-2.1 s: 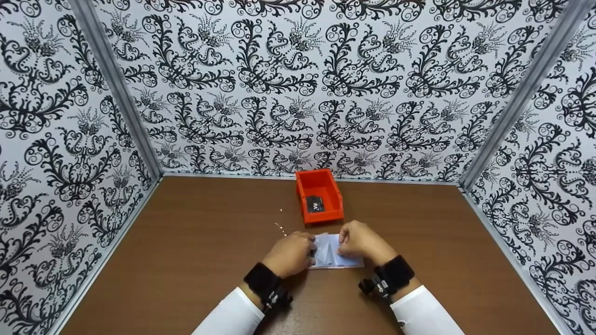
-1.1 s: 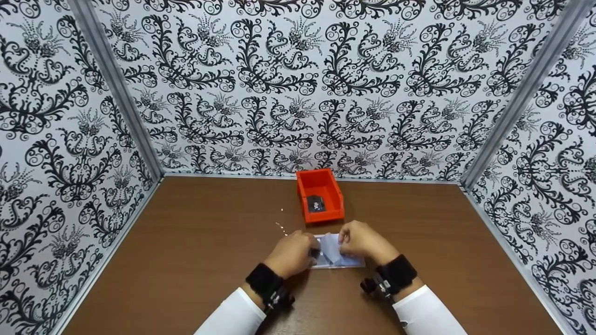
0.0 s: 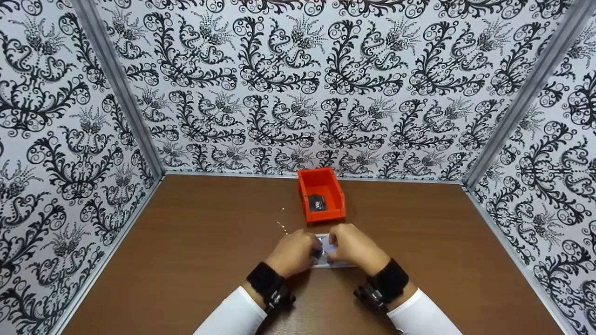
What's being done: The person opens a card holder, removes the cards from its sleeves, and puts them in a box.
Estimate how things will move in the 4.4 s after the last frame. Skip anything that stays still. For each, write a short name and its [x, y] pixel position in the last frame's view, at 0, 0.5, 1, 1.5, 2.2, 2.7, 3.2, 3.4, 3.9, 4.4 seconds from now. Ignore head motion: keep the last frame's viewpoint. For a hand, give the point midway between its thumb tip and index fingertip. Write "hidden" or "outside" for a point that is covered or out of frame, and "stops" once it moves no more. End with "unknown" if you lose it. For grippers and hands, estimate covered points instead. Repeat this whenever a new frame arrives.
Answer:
right hand: [334, 255] [333, 256] [342, 242] [355, 241] [358, 246] [334, 243] stops

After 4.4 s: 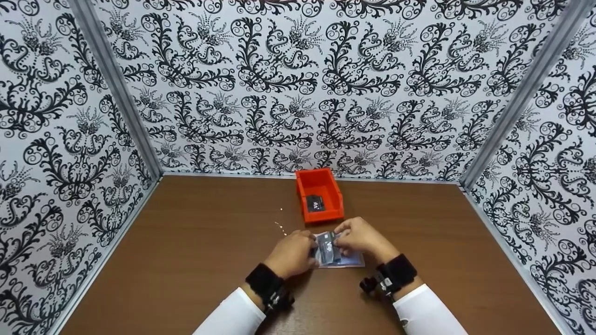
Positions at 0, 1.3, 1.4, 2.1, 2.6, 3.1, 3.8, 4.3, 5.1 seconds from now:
black VIP card: [327, 248] [340, 225] [338, 219] [325, 191] [315, 196] [315, 202] stops
right hand: [336, 244] [345, 228] [343, 221] [331, 196] [323, 201] [325, 203] [324, 211] [335, 233] [341, 248]

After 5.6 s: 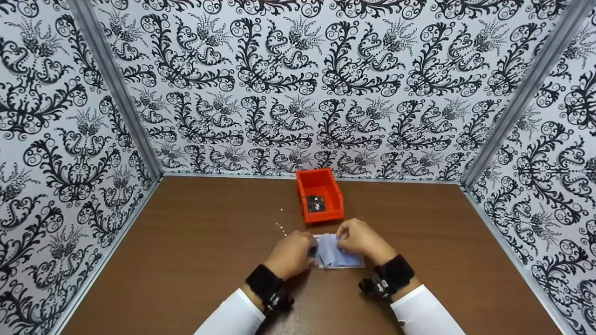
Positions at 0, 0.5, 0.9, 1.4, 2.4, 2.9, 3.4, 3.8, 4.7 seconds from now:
right hand: [341, 246] [328, 249] [328, 253] [335, 250] [351, 241] [353, 244] [342, 243] [333, 247] [334, 246]

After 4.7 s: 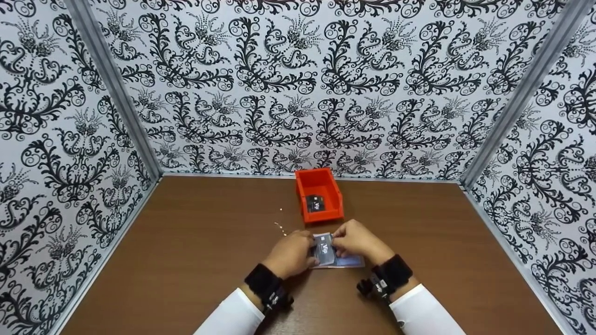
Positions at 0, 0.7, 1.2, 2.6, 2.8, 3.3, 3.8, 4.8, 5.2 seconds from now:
black VIP card: [324, 249] [325, 249] [326, 248] [340, 236] [339, 233] [337, 212] [327, 191] [315, 199] [313, 204]
right hand: [333, 246] [332, 248] [336, 246] [347, 238] [345, 235] [341, 211] [329, 193] [319, 201] [323, 201]

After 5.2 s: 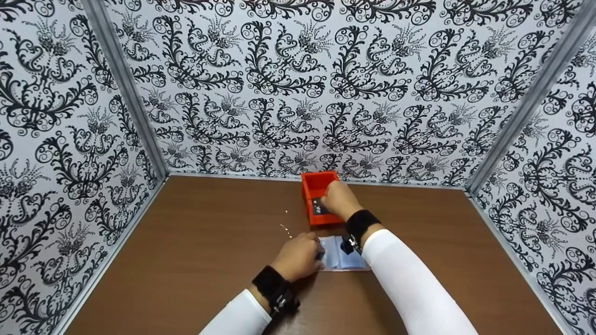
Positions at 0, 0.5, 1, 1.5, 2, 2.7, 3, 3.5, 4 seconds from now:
left hand: [324, 267] [323, 267] [324, 266] [324, 265] [325, 265] [323, 260] stops
right hand: [329, 204] [341, 198] [348, 213] [345, 237] [349, 250] stops

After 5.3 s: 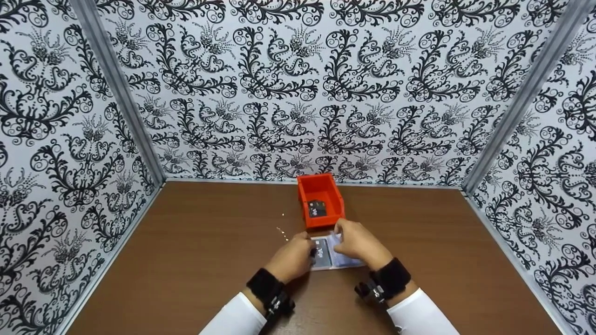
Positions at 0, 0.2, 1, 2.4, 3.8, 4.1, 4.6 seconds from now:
black VIP card: [320, 252] [320, 252] [320, 252] [325, 250] [334, 244] [339, 229] [328, 202]
right hand: [340, 245] [346, 241] [351, 241] [332, 248] [337, 241] [343, 225] [331, 199]

